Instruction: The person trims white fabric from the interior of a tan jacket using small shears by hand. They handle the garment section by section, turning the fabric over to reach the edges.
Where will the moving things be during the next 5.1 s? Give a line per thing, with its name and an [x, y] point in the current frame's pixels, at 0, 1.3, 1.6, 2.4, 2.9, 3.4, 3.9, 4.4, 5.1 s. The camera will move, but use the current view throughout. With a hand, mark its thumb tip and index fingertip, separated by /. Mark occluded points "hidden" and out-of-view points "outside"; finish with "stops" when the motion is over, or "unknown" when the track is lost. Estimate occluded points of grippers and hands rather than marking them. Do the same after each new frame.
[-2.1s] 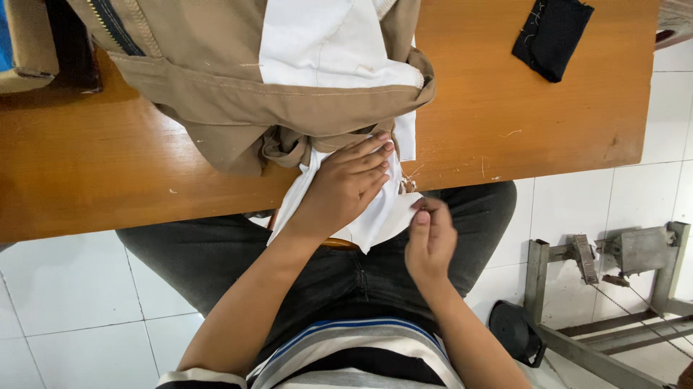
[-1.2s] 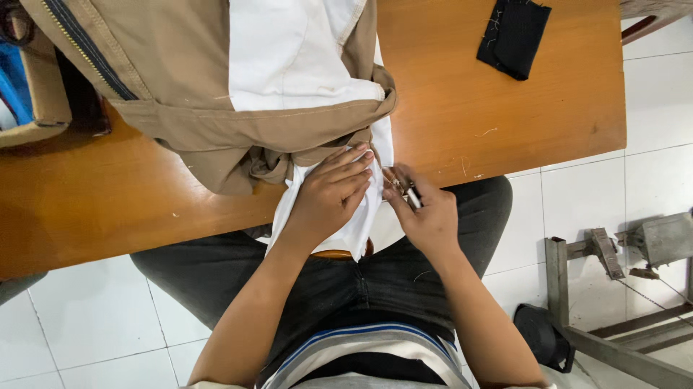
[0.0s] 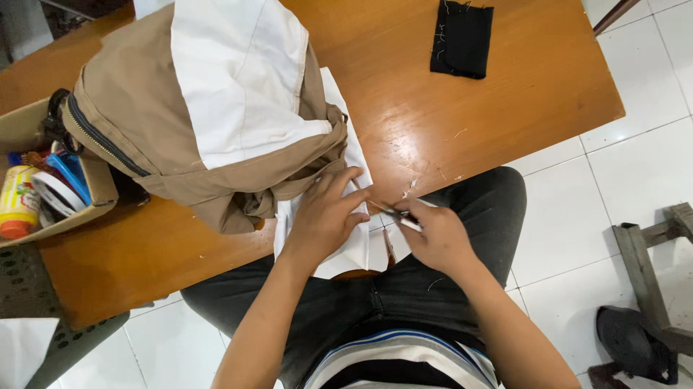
small black thread snips: [402, 217] [398, 234] [382, 222] [396, 241] [368, 232] [364, 230] [360, 220] [366, 224] [361, 215]
left hand: [365, 218]/[371, 196] [313, 222]/[318, 228] [317, 220]/[320, 226] [368, 212]/[355, 198] [343, 214]/[341, 210] [344, 212]/[345, 210] [347, 215]/[348, 215] [345, 218]/[346, 217] [352, 219]/[356, 218]
right hand: [401, 220]/[396, 211] [384, 233]/[383, 231] [362, 218]/[366, 217] [394, 246]/[392, 240] [366, 240]/[371, 235] [364, 237]/[372, 225] [365, 231]/[371, 222] [369, 235]/[373, 226] [364, 226]/[366, 218]

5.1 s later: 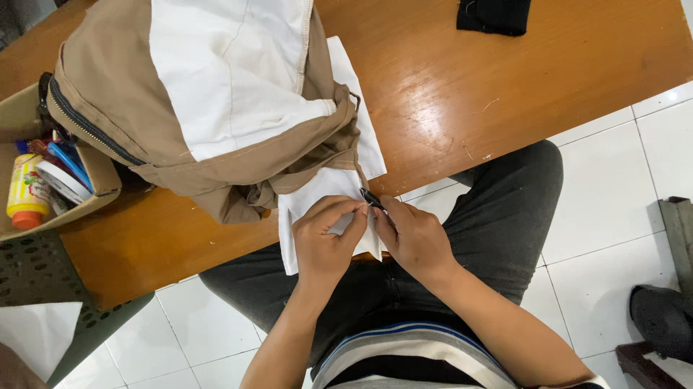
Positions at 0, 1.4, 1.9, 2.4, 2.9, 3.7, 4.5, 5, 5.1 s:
tan jacket with white lining: [235, 124] [240, 130] [240, 130] [239, 130] [239, 129] [250, 126] [246, 153] [249, 138] [242, 132]
small black thread snips: [374, 201] [382, 205] [378, 205] [381, 206] [381, 203] [410, 200] [409, 221] [429, 213] [441, 200]
left hand: [362, 208]/[367, 208] [367, 207]/[358, 172] [368, 207]/[359, 172] [368, 206]/[359, 171] [367, 205]/[358, 170] [366, 274]/[373, 272] [335, 292]/[348, 273] [353, 247]/[356, 241] [368, 227]/[385, 223]
right hand: [377, 212]/[379, 204] [388, 211]/[378, 215] [382, 211]/[376, 220] [385, 211]/[377, 218] [385, 211]/[378, 219] [390, 200]/[389, 196] [412, 212]/[413, 217] [407, 230]/[410, 238] [416, 221]/[418, 228]

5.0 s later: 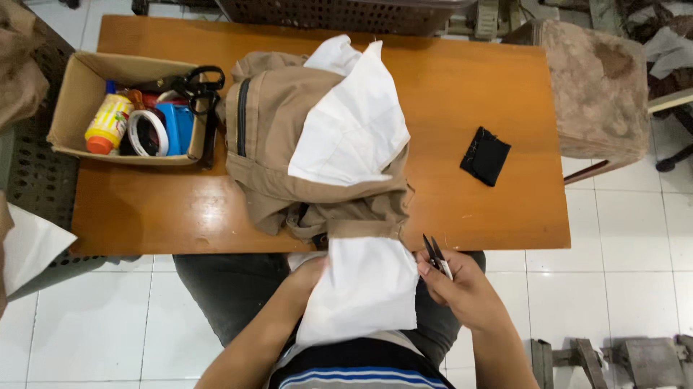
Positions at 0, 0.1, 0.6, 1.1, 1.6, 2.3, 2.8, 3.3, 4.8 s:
small black thread snips: [437, 258] [448, 252] [450, 262] [462, 262] [462, 308] [474, 312] [449, 295] [435, 296] [433, 297]
left hand: [349, 277]/[349, 275] [373, 263]/[379, 267] [407, 275]/[413, 256] [421, 274]/[412, 245] [425, 272]/[411, 254] [430, 280]/[419, 257] stops
right hand: [421, 265]/[419, 271] [429, 261]/[427, 266] [431, 265]/[429, 273] [445, 267]/[433, 272] [430, 301]/[435, 305] [444, 301]/[444, 303] [459, 303]/[440, 319] [439, 301]/[433, 326] [438, 300]/[430, 324]

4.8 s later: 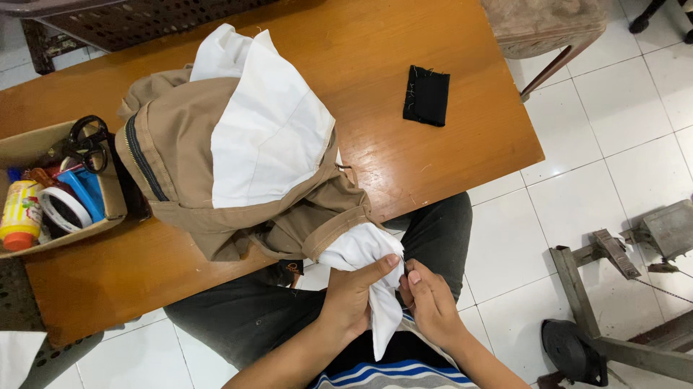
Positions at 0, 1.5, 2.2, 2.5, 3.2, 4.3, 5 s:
left hand: [397, 258]/[383, 238] [398, 259]/[387, 241] [399, 260]/[391, 244] [399, 261]/[393, 248] [394, 260]/[384, 245] [394, 256]/[383, 236] [393, 256]/[385, 239]

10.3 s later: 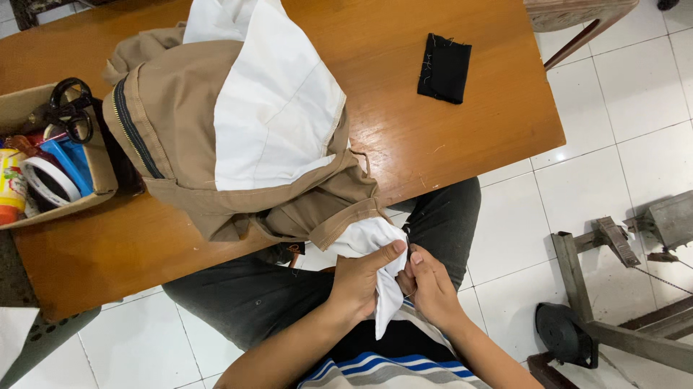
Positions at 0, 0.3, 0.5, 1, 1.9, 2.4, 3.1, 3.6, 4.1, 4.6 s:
tan jacket with white lining: [254, 169] [255, 170] [255, 170] [253, 172] [253, 164] [242, 156] [255, 162] [256, 168] stops
small black thread snips: [410, 250] [411, 250] [409, 250] [420, 271] [432, 245] [495, 230] [454, 230] [436, 241] [472, 228] [420, 262]
left hand: [402, 244]/[390, 227] [402, 244]/[390, 230] [401, 246]/[390, 230] [381, 245]/[383, 235] [376, 229]/[363, 205] [314, 217]/[312, 190] [345, 269]/[348, 244] [336, 276]/[343, 249] stops
right hand: [415, 252]/[414, 278] [416, 249]/[413, 275] [414, 250]/[414, 276] [425, 257]/[413, 283] [400, 245]/[412, 223] [476, 227]/[471, 247] [415, 235]/[438, 243] [389, 247]/[425, 250] [430, 231]/[455, 240] [376, 264]/[412, 272]

